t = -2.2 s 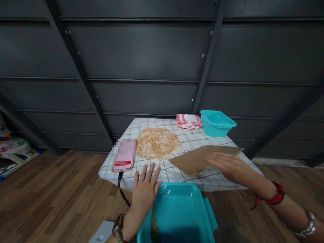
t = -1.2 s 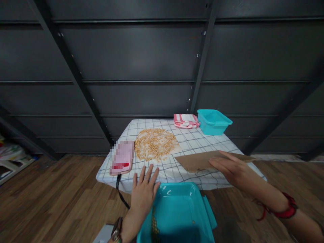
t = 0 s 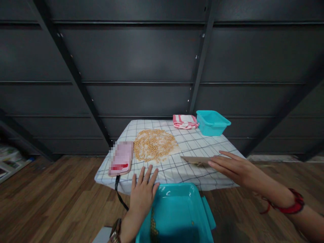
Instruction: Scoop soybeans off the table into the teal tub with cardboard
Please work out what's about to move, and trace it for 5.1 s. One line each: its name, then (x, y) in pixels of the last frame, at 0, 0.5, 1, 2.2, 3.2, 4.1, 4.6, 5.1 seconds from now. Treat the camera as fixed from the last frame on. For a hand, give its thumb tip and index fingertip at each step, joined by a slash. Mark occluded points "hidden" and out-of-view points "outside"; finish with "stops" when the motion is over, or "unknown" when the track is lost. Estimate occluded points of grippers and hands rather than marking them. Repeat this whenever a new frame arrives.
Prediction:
brown cardboard sheet: (213, 161) (221, 161) (211, 172) (205, 163) (203, 171) (200, 178) (200, 182) (202, 187)
right hand: (225, 167)/(207, 165) (235, 173)/(214, 168) (212, 188)/(193, 182) (202, 163)/(183, 159) (203, 170)/(184, 168) (205, 182)/(185, 182) (207, 196)/(189, 192) (211, 200)/(193, 198)

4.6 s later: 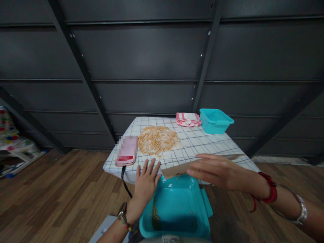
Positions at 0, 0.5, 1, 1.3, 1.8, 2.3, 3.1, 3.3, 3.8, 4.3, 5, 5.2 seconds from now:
brown cardboard sheet: (197, 166) (198, 170) (204, 169) (201, 157) (199, 150) (196, 149) (190, 143) (191, 140) (196, 142) (195, 141) (190, 142) (190, 142)
right hand: (203, 176)/(188, 174) (206, 180)/(191, 178) (207, 176)/(193, 173) (209, 156)/(191, 160) (204, 149)/(185, 148) (199, 143)/(182, 140) (188, 135)/(176, 133) (188, 133)/(176, 132) (196, 134)/(183, 132) (197, 134)/(182, 132) (194, 136)/(179, 134) (194, 136)/(178, 134)

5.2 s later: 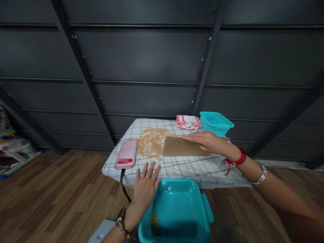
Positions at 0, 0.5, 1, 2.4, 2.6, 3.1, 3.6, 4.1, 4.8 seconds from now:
brown cardboard sheet: (192, 146) (191, 146) (194, 152) (188, 154) (189, 154) (188, 154) stops
right hand: (196, 140)/(180, 138) (195, 140)/(180, 139) (197, 145)/(182, 144) (192, 148)/(176, 146) (193, 148)/(177, 146) (190, 149)/(176, 147) (189, 149)/(175, 147) (189, 150)/(173, 147) (189, 151)/(173, 148)

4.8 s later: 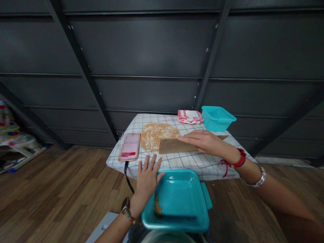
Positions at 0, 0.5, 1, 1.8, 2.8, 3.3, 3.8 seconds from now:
brown cardboard sheet: (190, 144) (190, 144) (194, 149) (198, 154) (202, 163) (198, 152) (190, 145)
right hand: (194, 142)/(177, 138) (194, 143)/(178, 140) (197, 148)/(181, 149) (203, 155)/(188, 157) (207, 167)/(193, 167) (204, 150)/(188, 150) (190, 144)/(177, 143)

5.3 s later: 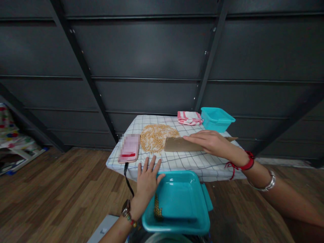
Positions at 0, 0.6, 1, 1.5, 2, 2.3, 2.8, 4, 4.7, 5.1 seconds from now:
brown cardboard sheet: (196, 144) (194, 148) (194, 145) (195, 151) (197, 143) (194, 148) (199, 137) (202, 132) (203, 139) (204, 141)
right hand: (199, 143)/(183, 138) (199, 144)/(182, 143) (196, 142)/(181, 141) (199, 147)/(181, 147) (198, 141)/(182, 137) (193, 139)/(178, 136) (195, 123)/(184, 120) (201, 121)/(188, 116) (199, 138)/(185, 136) (200, 140)/(186, 137)

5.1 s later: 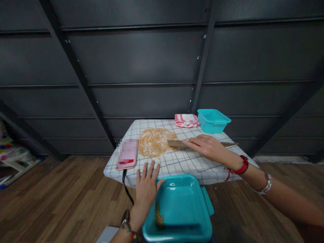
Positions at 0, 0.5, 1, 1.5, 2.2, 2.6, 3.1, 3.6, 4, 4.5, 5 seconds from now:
brown cardboard sheet: (199, 144) (199, 143) (201, 146) (203, 152) (199, 152) (196, 152) (197, 154) (198, 154) (218, 156) (193, 155) (189, 149)
right hand: (196, 144)/(182, 142) (200, 143)/(186, 140) (205, 147)/(193, 145) (211, 157)/(200, 156) (207, 157)/(197, 156) (204, 155)/(194, 155) (207, 156)/(195, 156) (209, 158)/(195, 157) (218, 157)/(208, 152) (194, 141)/(193, 145) (188, 136)/(187, 138)

